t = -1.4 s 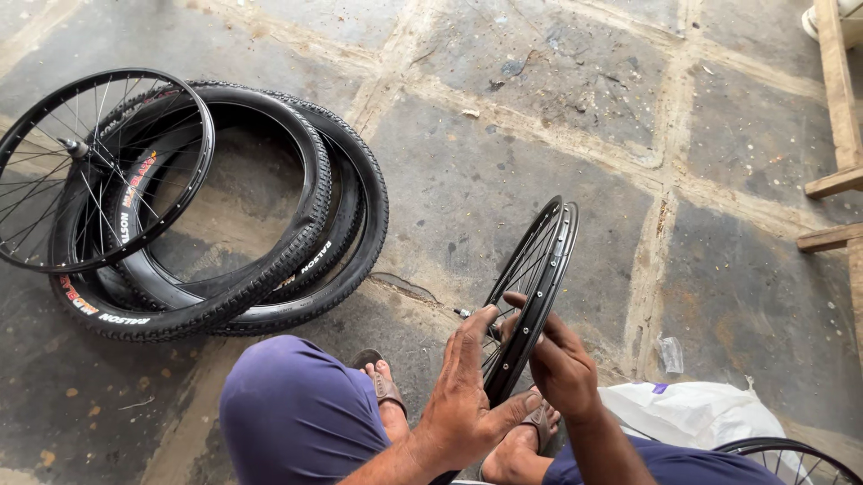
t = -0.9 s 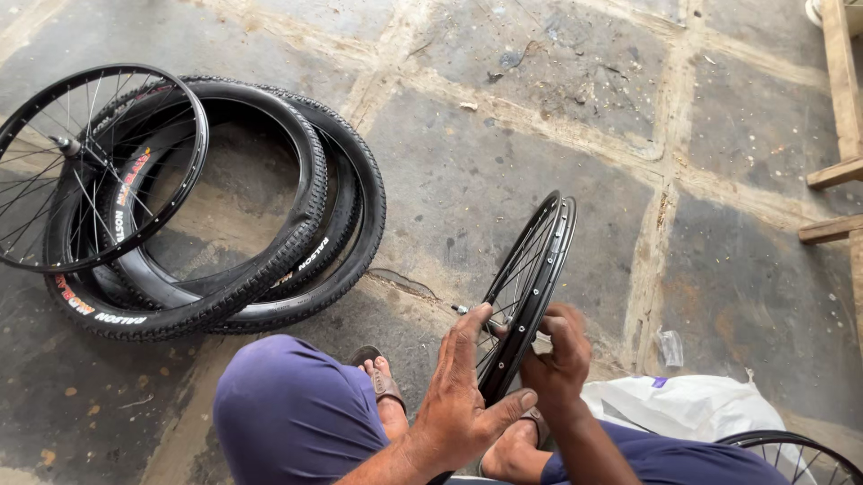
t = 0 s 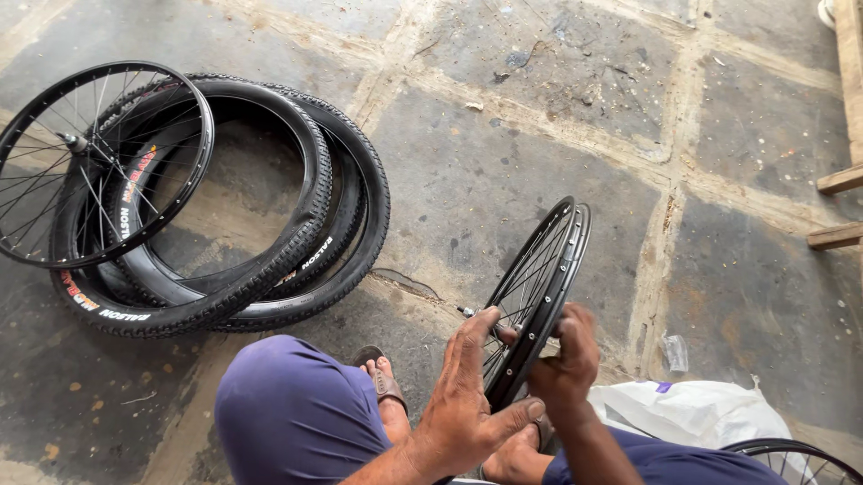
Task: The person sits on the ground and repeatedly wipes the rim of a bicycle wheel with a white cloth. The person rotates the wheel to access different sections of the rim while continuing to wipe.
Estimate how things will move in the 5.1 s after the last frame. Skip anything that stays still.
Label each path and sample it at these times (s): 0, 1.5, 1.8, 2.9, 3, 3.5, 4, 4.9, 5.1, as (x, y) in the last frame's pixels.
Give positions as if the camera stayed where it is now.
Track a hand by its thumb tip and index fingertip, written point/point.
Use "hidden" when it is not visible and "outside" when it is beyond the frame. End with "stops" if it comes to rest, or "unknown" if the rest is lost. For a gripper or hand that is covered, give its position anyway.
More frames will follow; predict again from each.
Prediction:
black spoked bicycle wheel: (523, 323) (517, 328) (506, 335) (511, 336) (513, 333) (509, 341) (514, 334) (526, 308) (521, 322)
small silvery-white spoke key: (550, 348) (546, 325) (534, 321) hidden hidden hidden (557, 332) stops
left hand: (538, 404)/(488, 312) (488, 440)/(489, 359) (507, 389)/(502, 302) (534, 302)/(558, 307) (545, 304)/(566, 318) (515, 319)/(538, 321) (519, 308)/(539, 307) (513, 309)/(532, 312) (519, 309)/(539, 313)
right hand: (508, 335)/(537, 334) (548, 328)/(545, 312) (534, 332)/(541, 314) (544, 339)/(553, 308) (548, 342)/(554, 302) (524, 327)/(541, 303) (521, 314)/(545, 315) (521, 312)/(539, 299) (532, 341)/(536, 297)

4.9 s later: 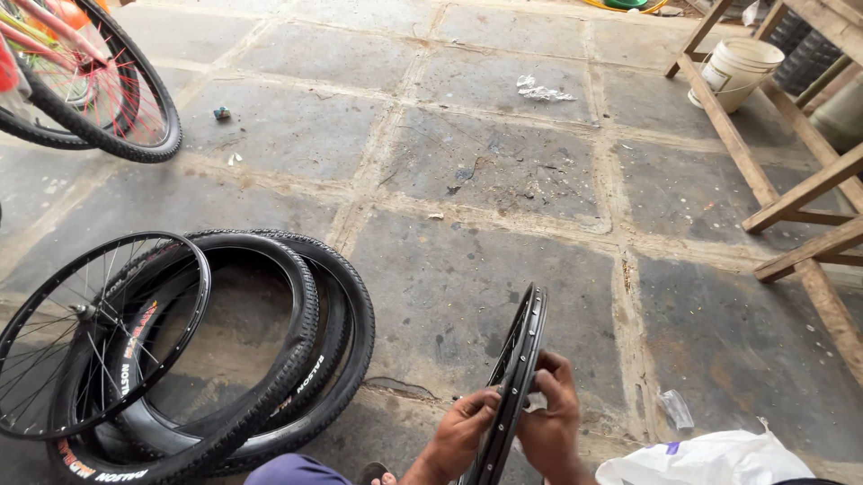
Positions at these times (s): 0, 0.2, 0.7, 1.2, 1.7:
black spoked bicycle wheel: (507, 393) (505, 407) (508, 423) (506, 430) (495, 410)
small silvery-white spoke key: (534, 400) (535, 405) (539, 419) (531, 397) (524, 377)
left hand: (495, 396)/(514, 396) (502, 395)/(522, 396) (507, 402)/(522, 395) (515, 393)/(540, 414) outside/(472, 429)
right hand: (503, 398)/(515, 381) (517, 425)/(510, 380) (505, 405)/(535, 409) (531, 433)/(532, 396) (524, 394)/(528, 382)

